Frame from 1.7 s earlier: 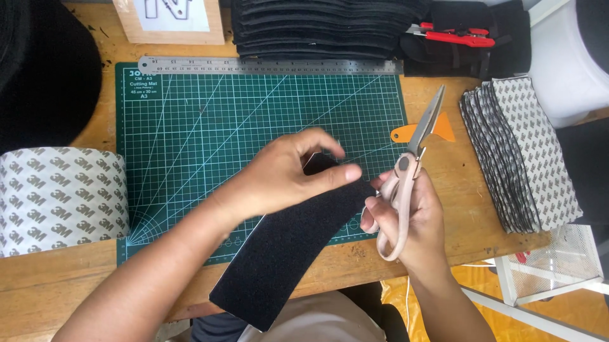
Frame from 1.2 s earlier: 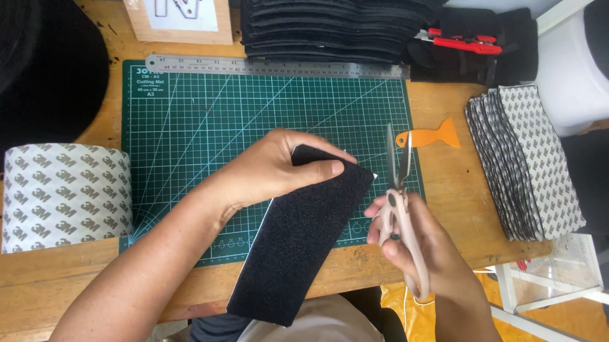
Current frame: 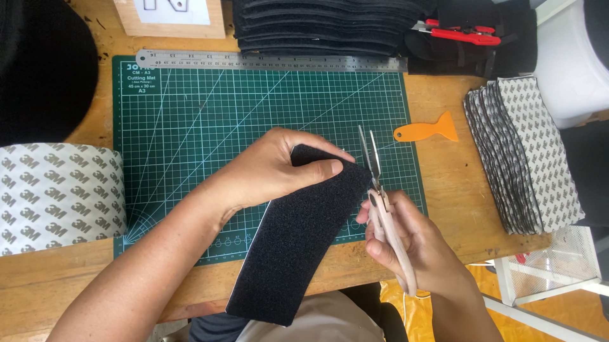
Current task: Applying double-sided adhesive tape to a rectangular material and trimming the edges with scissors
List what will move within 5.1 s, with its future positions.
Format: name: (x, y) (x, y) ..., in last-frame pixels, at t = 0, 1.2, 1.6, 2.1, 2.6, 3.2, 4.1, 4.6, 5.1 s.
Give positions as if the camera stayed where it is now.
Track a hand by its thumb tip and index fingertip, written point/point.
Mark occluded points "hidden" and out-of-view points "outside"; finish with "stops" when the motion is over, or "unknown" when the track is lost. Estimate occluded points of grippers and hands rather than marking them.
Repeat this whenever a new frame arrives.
black rectangular pad with 3M tape backing: (297, 234) (289, 192) (287, 150) (295, 145) (300, 122) (315, 133) (296, 177) (289, 181) (287, 178)
pinkish-beige scissors: (378, 196) (406, 159) (403, 140) stops
left hand: (341, 167)/(353, 162) (303, 114)/(307, 98) (258, 69)/(260, 60) (251, 64)/(256, 57) (238, 56)/(242, 39) (119, 89)/(155, 102) (311, 188)/(312, 177) (288, 159)/(277, 185) (283, 150)/(281, 175)
right hand: (367, 244)/(367, 214) (398, 194)/(424, 171) (413, 178)/(427, 150) (427, 179)/(414, 143) (345, 166)/(347, 146) (374, 140)/(368, 133) (369, 154)/(370, 135) (313, 227)/(290, 201) (319, 220)/(303, 205)

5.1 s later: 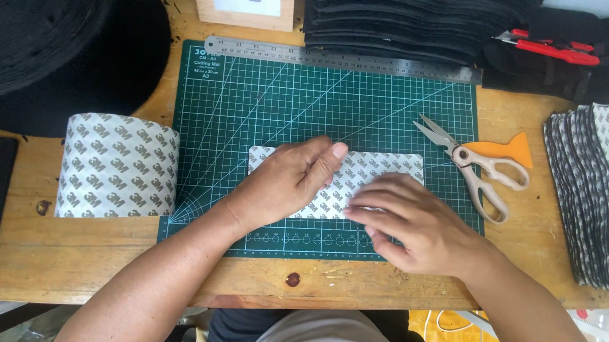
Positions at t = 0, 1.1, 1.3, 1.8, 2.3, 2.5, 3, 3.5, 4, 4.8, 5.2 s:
black rectangular pad with 3M tape backing: (336, 183) (350, 175) (350, 174) (351, 174) (351, 174) (346, 173) stops
orange plastic scraper: (498, 150) (498, 150) (498, 150) (498, 150) (495, 150) (495, 150) (502, 151) (493, 152) (498, 146) (491, 141) (522, 125)
left hand: (340, 153)/(330, 179) (330, 146)/(321, 145) (317, 136)/(306, 148) (336, 186)/(364, 153) (354, 182)/(345, 187) (357, 193)/(354, 180) (347, 199)/(351, 179) (350, 199)/(352, 178) (353, 198)/(356, 177) (351, 193)/(352, 172) (347, 202)/(359, 174)
right hand: (362, 232)/(348, 214) (476, 141)/(481, 120) (495, 142)/(494, 129) (505, 152)/(514, 148) (502, 138)/(523, 124) (503, 140)/(521, 135) (466, 155)/(467, 137) (483, 146)/(501, 127) (515, 119)/(517, 117) (484, 139)/(494, 136) (514, 124)/(527, 113)

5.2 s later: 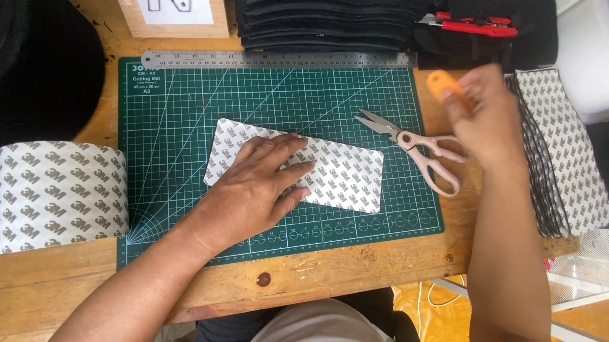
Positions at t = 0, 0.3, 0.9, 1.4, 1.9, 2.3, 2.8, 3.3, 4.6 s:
orange plastic scraper: (455, 100) (460, 91) (377, 136) (353, 146) (361, 111) (340, 140) (350, 142) (352, 152) (356, 142)
left hand: (305, 194)/(312, 166) (298, 185)/(310, 164) (295, 180)/(303, 156) (289, 177)/(304, 157) stops
right hand: (448, 99)/(457, 88) (464, 84)/(493, 73) (371, 150)/(370, 136) (346, 165)/(340, 154) (353, 126)/(349, 118) (335, 158)/(330, 148) (346, 159)/(343, 150) (349, 166)/(345, 159) (350, 162)/(350, 150)

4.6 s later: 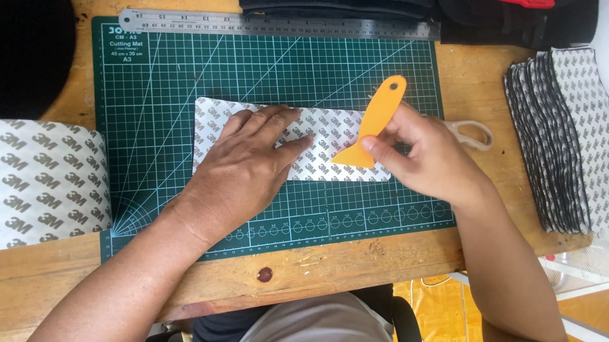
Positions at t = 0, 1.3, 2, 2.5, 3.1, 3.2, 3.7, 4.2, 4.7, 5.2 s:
orange plastic scraper: (373, 124) (341, 140) (317, 131) (317, 134) (319, 129) (317, 117) (294, 126) (287, 132) (267, 120) (257, 135)
left hand: (293, 162)/(308, 138) (292, 163)/(309, 138) (275, 139)/(298, 107) (253, 97)/(272, 80) (248, 142)/(238, 114) (250, 143)/(241, 112) (251, 144)/(242, 112) (252, 144)/(243, 109) (213, 141)/(238, 131) (217, 138)/(234, 115)
right hand: (364, 147)/(364, 133) (332, 171)/(333, 157) (311, 161)/(312, 144) (311, 163)/(313, 150) (311, 162)/(307, 151) (303, 148)/(301, 135) (288, 157)/(296, 148) (282, 162)/(290, 154) (264, 155)/(270, 146) (254, 166)/(261, 159)

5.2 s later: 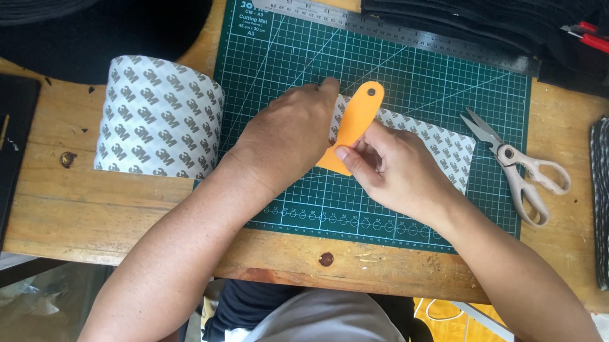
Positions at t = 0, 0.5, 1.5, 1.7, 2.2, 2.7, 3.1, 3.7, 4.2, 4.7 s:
black rectangular pad with 3M tape backing: (383, 143) (386, 145) (385, 147) (389, 147) (375, 146) (374, 142) (375, 143) (381, 122) (385, 114) (384, 114)
orange plastic scraper: (353, 129) (343, 114) (479, 79) (480, 103) (451, 155) (388, 187) (381, 200) (419, 172) (414, 150) (404, 167)
left hand: (311, 123)/(330, 105) (316, 119)/(328, 90) (357, 142)/(340, 106) (361, 151)/(344, 108) (377, 129)/(370, 97) (369, 169)/(370, 108) (369, 168)/(371, 108) (375, 146)/(380, 99) (383, 159)/(383, 104) (379, 158)/(382, 104)
right hand: (342, 157)/(350, 152) (333, 145)/(338, 142) (451, 112)/(450, 100) (454, 134)/(449, 123) (429, 181)/(420, 170) (381, 210)/(375, 207) (376, 219)/(375, 215) (407, 204)/(393, 192) (404, 175)/(395, 172) (396, 188)/(388, 180)

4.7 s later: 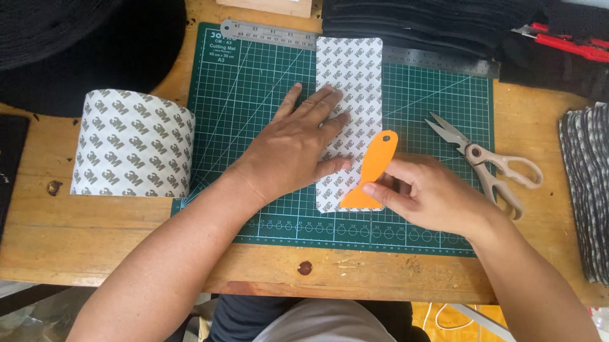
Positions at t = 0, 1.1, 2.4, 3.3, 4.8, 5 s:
black rectangular pad with 3M tape backing: (350, 123) (350, 123) (362, 128) stops
orange plastic scraper: (372, 172) (382, 157) (401, 134) (380, 165) (399, 134) (392, 143)
left hand: (349, 166)/(348, 115) (351, 167)/(349, 115) (344, 166)/(353, 134) stops
right hand: (366, 193)/(359, 186) (372, 184)/(370, 182) (389, 158)/(382, 150) (374, 187)/(372, 185) (388, 155)/(382, 153) (382, 162)/(375, 164)

